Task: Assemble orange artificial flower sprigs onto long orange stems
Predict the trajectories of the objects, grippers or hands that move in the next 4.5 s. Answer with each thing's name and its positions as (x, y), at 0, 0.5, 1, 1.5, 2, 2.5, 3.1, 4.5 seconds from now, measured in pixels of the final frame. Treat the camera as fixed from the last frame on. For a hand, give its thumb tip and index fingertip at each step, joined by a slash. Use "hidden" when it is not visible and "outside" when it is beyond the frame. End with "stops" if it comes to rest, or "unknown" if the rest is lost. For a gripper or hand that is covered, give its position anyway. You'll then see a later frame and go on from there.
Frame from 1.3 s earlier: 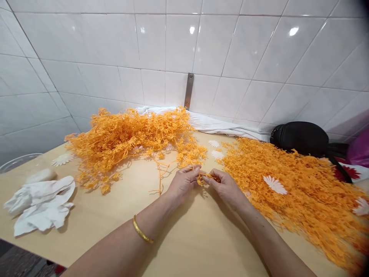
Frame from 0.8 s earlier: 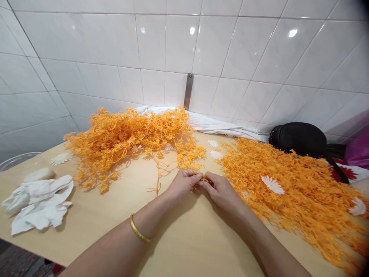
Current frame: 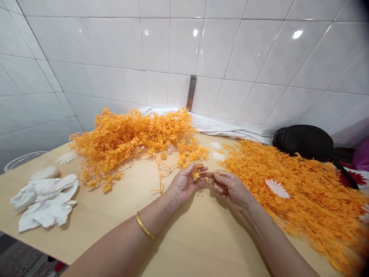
orange stem with flower sprigs: (197, 175) (200, 178) (201, 183) (203, 178) (199, 181) (198, 175) stops
left hand: (195, 163)/(201, 166) (199, 169)/(205, 172) (204, 177)/(208, 181) (208, 185)/(209, 187) (198, 171)/(200, 177) (196, 176)/(199, 174) (198, 179)/(199, 179) (199, 171)/(196, 170)
right hand: (215, 173)/(211, 175) (198, 180)/(199, 189) (228, 170)/(232, 181) (218, 182)/(209, 181) (206, 184)/(204, 183) (225, 174)/(222, 171) (208, 180)/(207, 180) (199, 176)/(199, 182)

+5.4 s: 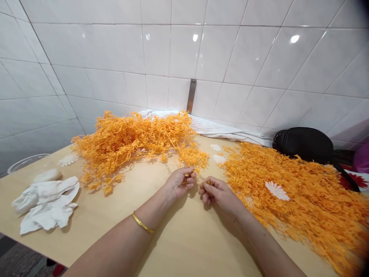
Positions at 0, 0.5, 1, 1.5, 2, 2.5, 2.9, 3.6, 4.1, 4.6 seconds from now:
orange stem with flower sprigs: (191, 174) (198, 176) (187, 171) (196, 174) (199, 174) (188, 161) (191, 164) (200, 171) (198, 172) (193, 165)
left hand: (193, 169)/(191, 171) (203, 178)/(195, 176) unknown
right hand: (201, 185)/(203, 191) (201, 177)/(202, 189) (194, 188)/(196, 197) (207, 176)/(206, 178) (204, 182)/(204, 190) (199, 193)/(211, 203) (227, 176)/(229, 178) (207, 175)/(205, 174) (203, 183)/(202, 187) (227, 173)/(224, 167)

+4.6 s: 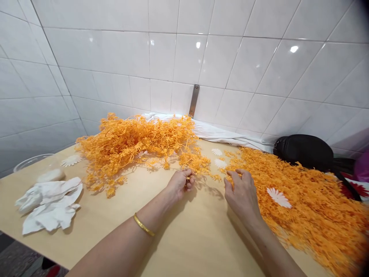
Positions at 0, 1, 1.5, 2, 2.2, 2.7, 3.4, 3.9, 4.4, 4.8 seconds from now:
orange stem with flower sprigs: (194, 169) (197, 175) (198, 178) (197, 174) (195, 176) (198, 182) (195, 186) (200, 186) stops
left hand: (192, 172)/(193, 175) (194, 176)/(197, 178) (197, 178)/(198, 179) (196, 175)/(193, 177) (195, 173)/(193, 175) (202, 179)/(198, 180) (196, 177)/(194, 177) (201, 183)/(193, 182) (201, 182)/(198, 181) (202, 180)/(200, 180)
right hand: (228, 178)/(225, 172) (226, 176)/(222, 175) (199, 189)/(202, 184) (199, 190)/(201, 199) (199, 192)/(205, 206) (223, 174)/(224, 168) (202, 193)/(195, 185) (210, 184)/(205, 173) (211, 188)/(206, 186) (211, 186)/(206, 183)

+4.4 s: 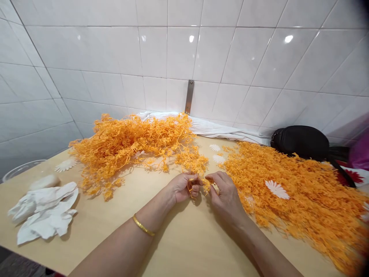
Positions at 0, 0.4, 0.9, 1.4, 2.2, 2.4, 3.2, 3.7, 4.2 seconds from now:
orange stem with flower sprigs: (201, 182) (200, 184) (195, 173) (201, 191) (205, 186) (206, 187) (209, 189) (204, 183) (200, 181)
left hand: (199, 178)/(197, 178) (200, 177)/(199, 177) (193, 169)/(189, 170) (204, 182)/(198, 182) (205, 178)/(199, 179) (205, 178)/(199, 179) (214, 188)/(206, 187) (204, 178)/(200, 179) (200, 172)/(196, 173)
right hand: (210, 184)/(204, 182) (209, 182)/(205, 180) (202, 193)/(206, 202) (207, 177)/(207, 181) (233, 167)/(230, 169) (216, 176)/(217, 184) (216, 171)/(218, 183) (223, 172)/(222, 172) (223, 169)/(225, 175)

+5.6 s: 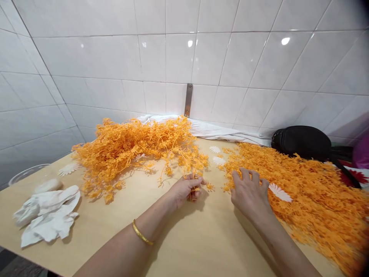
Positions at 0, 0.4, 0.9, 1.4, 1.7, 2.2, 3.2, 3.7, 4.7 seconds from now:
left hand: (204, 177)/(204, 183) (208, 182)/(208, 187) (198, 175)/(201, 179) (196, 175)/(199, 179) (196, 172)/(198, 177) (200, 176)/(194, 178) (202, 176)/(199, 178) (204, 182)/(201, 182) (203, 169)/(200, 178)
right hand: (238, 184)/(233, 177) (205, 169)/(204, 163) (205, 167)/(206, 173) (207, 165)/(204, 170) (200, 174)/(202, 178) (227, 160)/(229, 168) (207, 163)/(210, 169) (196, 172)/(199, 168) (203, 163)/(206, 173)

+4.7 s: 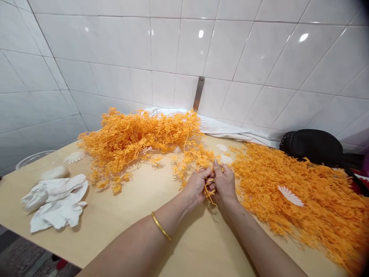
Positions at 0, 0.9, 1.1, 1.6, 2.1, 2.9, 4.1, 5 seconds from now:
orange stem with flower sprigs: (208, 183) (207, 184) (208, 186) (208, 184) (208, 183) (215, 182) (172, 195) (176, 169)
left hand: (214, 167)/(211, 176) (211, 168)/(209, 176) (212, 173)/(212, 178) (215, 177)/(214, 180) (215, 177)/(212, 181) (223, 167)/(218, 176) (191, 190)/(183, 194) (179, 190)/(174, 188)
right hand: (214, 161)/(216, 171) (236, 159)/(239, 167) (228, 161)/(231, 159) (211, 170)/(210, 174) (210, 168)/(210, 168) (218, 154)/(219, 164) (233, 179)/(233, 175) (193, 173)/(191, 169)

